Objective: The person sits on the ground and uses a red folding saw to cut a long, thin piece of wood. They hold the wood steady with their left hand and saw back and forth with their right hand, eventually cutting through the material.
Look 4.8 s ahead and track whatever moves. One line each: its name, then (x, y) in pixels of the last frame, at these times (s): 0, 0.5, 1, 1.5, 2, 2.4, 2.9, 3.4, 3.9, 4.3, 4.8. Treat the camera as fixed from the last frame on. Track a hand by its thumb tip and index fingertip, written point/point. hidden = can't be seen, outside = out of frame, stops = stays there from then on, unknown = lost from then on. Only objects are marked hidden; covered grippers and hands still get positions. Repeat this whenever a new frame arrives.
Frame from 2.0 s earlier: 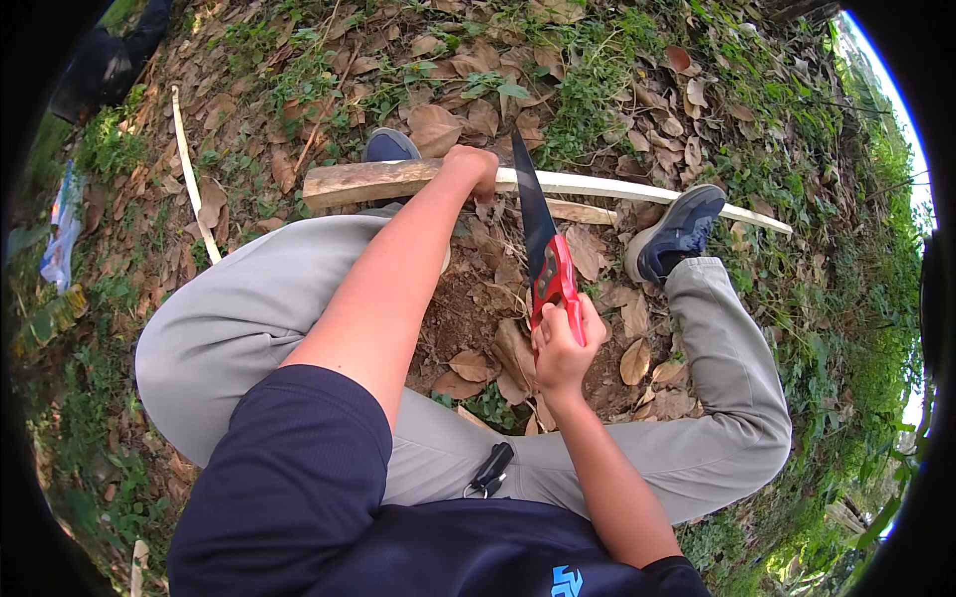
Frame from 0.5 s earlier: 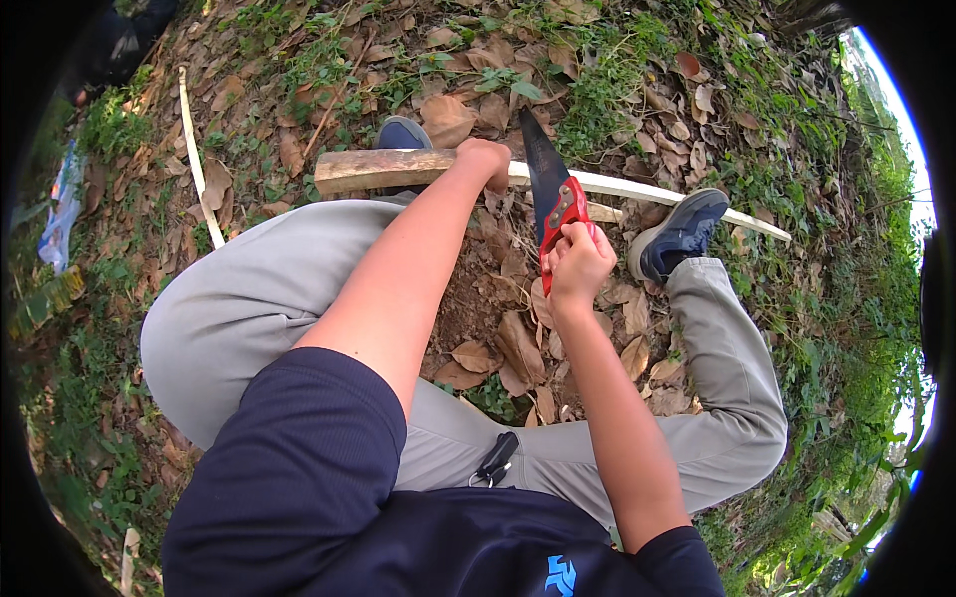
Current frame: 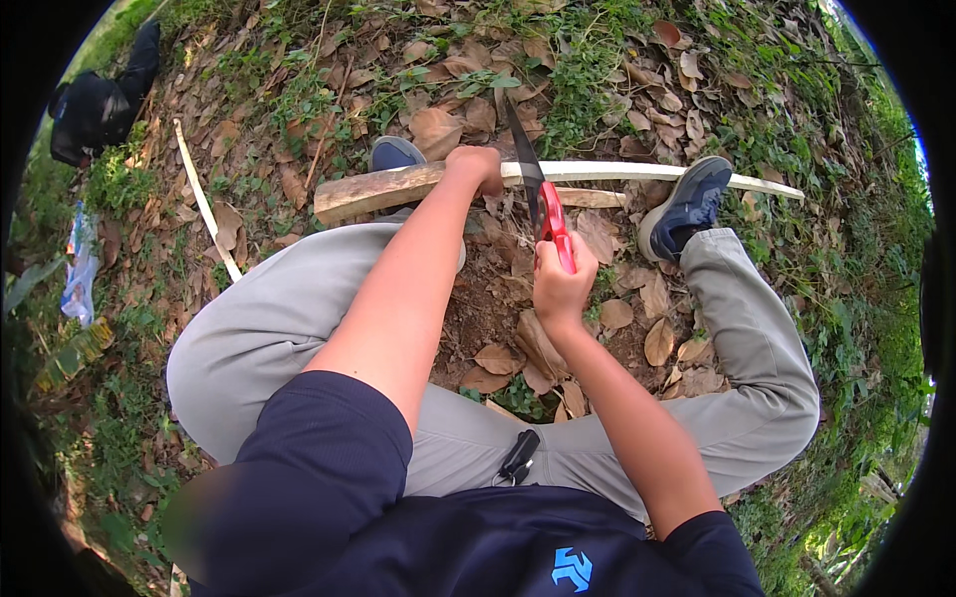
red-handled hand saw: (544, 191) (543, 218) (543, 232) (537, 247) (537, 234) (540, 267) (730, 389) (726, 542) (685, 183) (681, 195) (712, 189)
long tapered wooden stave with bark end: (565, 170) (566, 170) (565, 170) (565, 169) (564, 166) (569, 167) (575, 166) (613, 169) (633, 167) (615, 161) (629, 168)
left hand: (487, 192)/(481, 188) (487, 193)/(476, 187) (486, 194)/(474, 188) (486, 193)/(475, 186) (485, 191)/(474, 182) (487, 190)/(476, 183) (489, 187)/(483, 171) (495, 190)/(491, 164) (473, 191)/(473, 157) (441, 202)/(462, 176) (443, 188)/(452, 167)
right hand: (545, 243)/(549, 252) (540, 281)/(546, 293) (540, 300)/(546, 308) (539, 318)/(544, 323) (529, 300)/(537, 308) (538, 347)/(548, 346) (691, 487)/(696, 493) outside (694, 222)/(685, 221) (678, 237)/(670, 233) (713, 220)/(698, 222)

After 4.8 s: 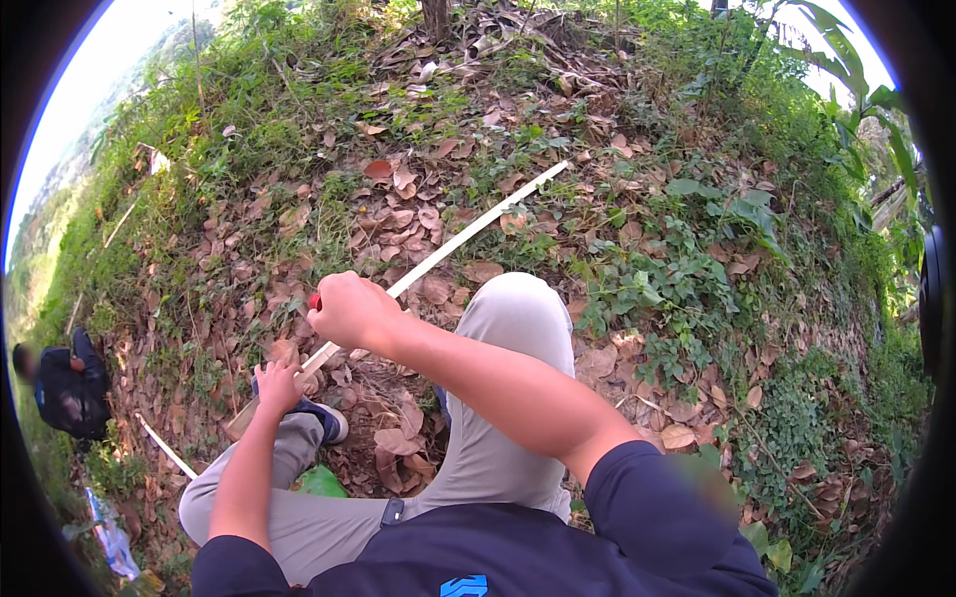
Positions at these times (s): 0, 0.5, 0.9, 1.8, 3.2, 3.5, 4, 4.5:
red-handled hand saw: (314, 301) (321, 285) (307, 285) (326, 189) (330, 165) (344, 170) (390, 346) (426, 354)
long tapered wooden stave with bark end: (394, 291) (405, 291) (395, 296) (382, 252) (382, 262) (349, 291) (336, 333) (342, 327)
left hand: (297, 387)/(295, 372) (325, 394)/(315, 364) (328, 387)/(312, 364) (273, 344)/(266, 319) (290, 357)/(279, 336) (281, 371)/(268, 345) (310, 386)/(295, 370) (301, 385)/(298, 360)
right hand: (321, 314)/(334, 316) (331, 303)/(337, 303) (315, 304)/(323, 302) (319, 211)/(335, 212) (317, 192)/(332, 209) (337, 202)/(355, 223) (433, 416)/(440, 419) (462, 436)/(473, 433)

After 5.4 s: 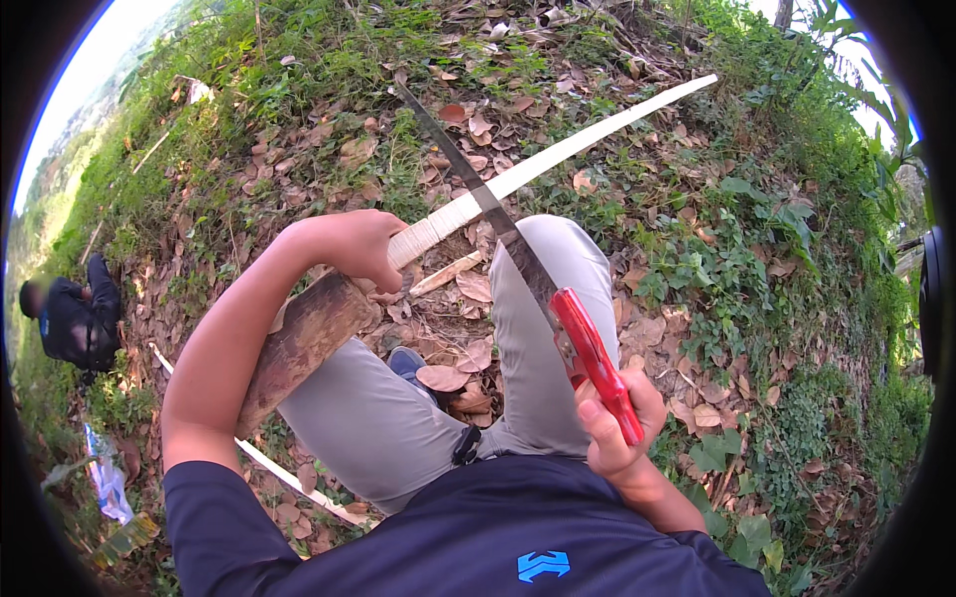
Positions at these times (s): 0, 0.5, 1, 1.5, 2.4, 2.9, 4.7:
red-handled hand saw: (560, 301) (543, 318) (535, 322) (563, 331) (575, 322) (576, 311) (591, 329)
long tapered wooden stave with bark end: (456, 213) (462, 248) (453, 235) (480, 221) (492, 259) (486, 277) (515, 260)
left hand: (388, 288)/(395, 261) (401, 309)/(410, 279) (414, 295)/(402, 271) (430, 303)/(437, 280) (462, 318)/(434, 300) (478, 317)/(457, 293) (492, 310)/(474, 302)
right hand: (586, 403)/(591, 391) (573, 412)/(580, 400) (567, 409)/(576, 401) (592, 425)/(602, 407) (623, 395)/(627, 394) (646, 367)/(654, 374) (636, 425)/(651, 422)

